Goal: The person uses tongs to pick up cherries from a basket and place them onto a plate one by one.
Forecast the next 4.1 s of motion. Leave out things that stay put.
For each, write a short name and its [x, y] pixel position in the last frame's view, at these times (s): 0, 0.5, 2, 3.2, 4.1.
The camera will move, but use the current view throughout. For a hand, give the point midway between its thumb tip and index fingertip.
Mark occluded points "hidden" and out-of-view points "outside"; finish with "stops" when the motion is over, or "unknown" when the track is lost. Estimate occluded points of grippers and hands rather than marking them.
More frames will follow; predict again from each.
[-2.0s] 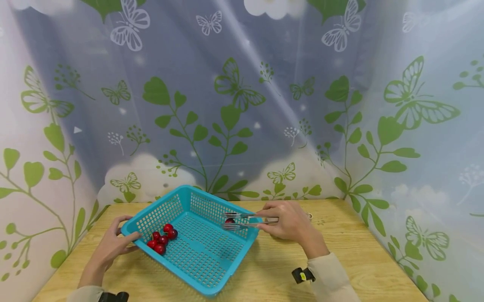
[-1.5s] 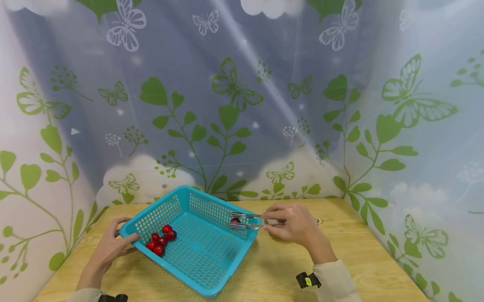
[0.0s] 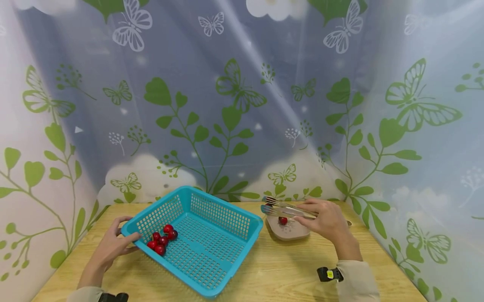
metal tongs: [297, 212] [303, 213] [304, 222] [297, 215] [287, 212]
red cherry: [269, 206] [276, 208] [283, 216] [294, 227] [294, 227]
right hand: [294, 209] [299, 211] [297, 219] [293, 210] [283, 210]

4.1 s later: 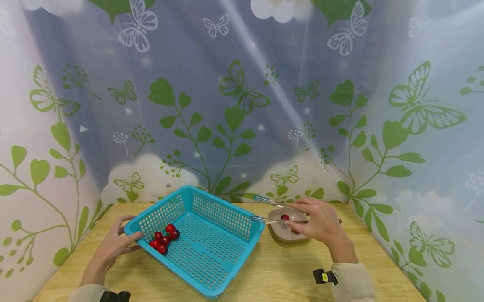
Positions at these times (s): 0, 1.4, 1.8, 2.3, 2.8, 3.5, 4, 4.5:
metal tongs: [290, 213] [241, 206] [229, 205] [220, 205] [215, 207] [206, 207] [203, 209] [198, 215]
right hand: [285, 211] [240, 203] [228, 202] [219, 203] [216, 204] [206, 205] [202, 207] [199, 213]

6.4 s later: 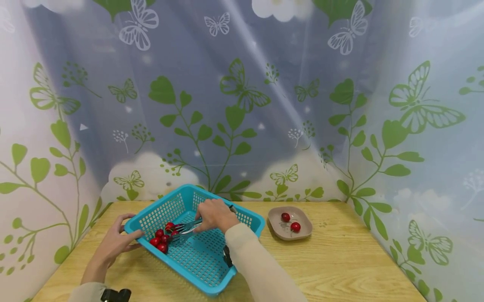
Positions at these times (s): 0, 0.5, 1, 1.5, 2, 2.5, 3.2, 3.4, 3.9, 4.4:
metal tongs: [195, 225] [196, 222] [200, 212] [207, 207] [217, 207] [230, 210] [257, 214] [264, 214] [273, 217] [280, 216]
red cherry: [175, 233] [175, 232] [178, 217] [181, 211] [189, 213] [201, 214] [226, 214] [234, 213] [243, 215] [249, 213]
right hand: [198, 223] [199, 220] [200, 210] [206, 205] [216, 205] [228, 209] [254, 212] [260, 212] [269, 215] [275, 214]

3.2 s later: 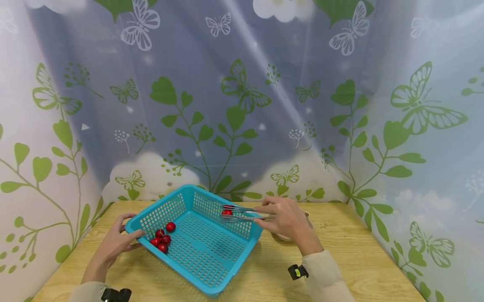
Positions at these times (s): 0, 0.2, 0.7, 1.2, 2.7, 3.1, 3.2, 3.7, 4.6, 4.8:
metal tongs: [257, 215] [264, 215] [273, 218] [281, 216] [304, 216] [307, 220] [308, 221] [311, 223] [309, 221] [307, 219]
red cherry: [227, 214] [234, 213] [243, 216] [250, 214] [277, 211] [282, 214] [282, 216] [286, 219] [279, 229] [279, 229]
right hand: [254, 212] [260, 213] [269, 215] [276, 214] [299, 215] [302, 218] [303, 219] [305, 222] [303, 218] [302, 215]

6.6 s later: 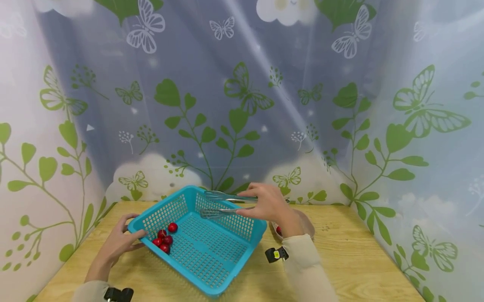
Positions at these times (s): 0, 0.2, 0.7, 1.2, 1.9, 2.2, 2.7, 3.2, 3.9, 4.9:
metal tongs: [239, 205] [229, 205] [215, 204] [207, 206] [198, 214] [197, 217] [197, 218] [195, 219] [192, 220] [201, 214]
right hand: [237, 202] [230, 202] [214, 201] [204, 203] [198, 211] [196, 214] [197, 215] [196, 217] [193, 218] [200, 211]

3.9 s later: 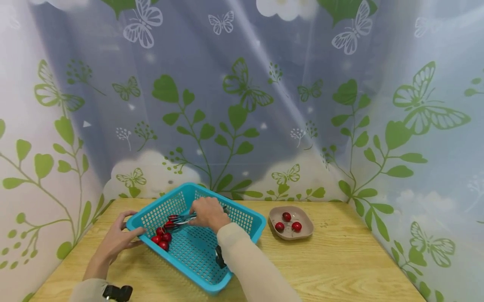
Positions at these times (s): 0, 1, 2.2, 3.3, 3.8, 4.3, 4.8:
metal tongs: [191, 217] [200, 211] [217, 204] [262, 206] [282, 208] [294, 209] [304, 213]
red cherry: [169, 226] [175, 220] [183, 208] [226, 205] [248, 205] [260, 205] [271, 209]
right hand: [192, 216] [199, 209] [216, 202] [257, 204] [278, 206] [289, 207] [298, 210]

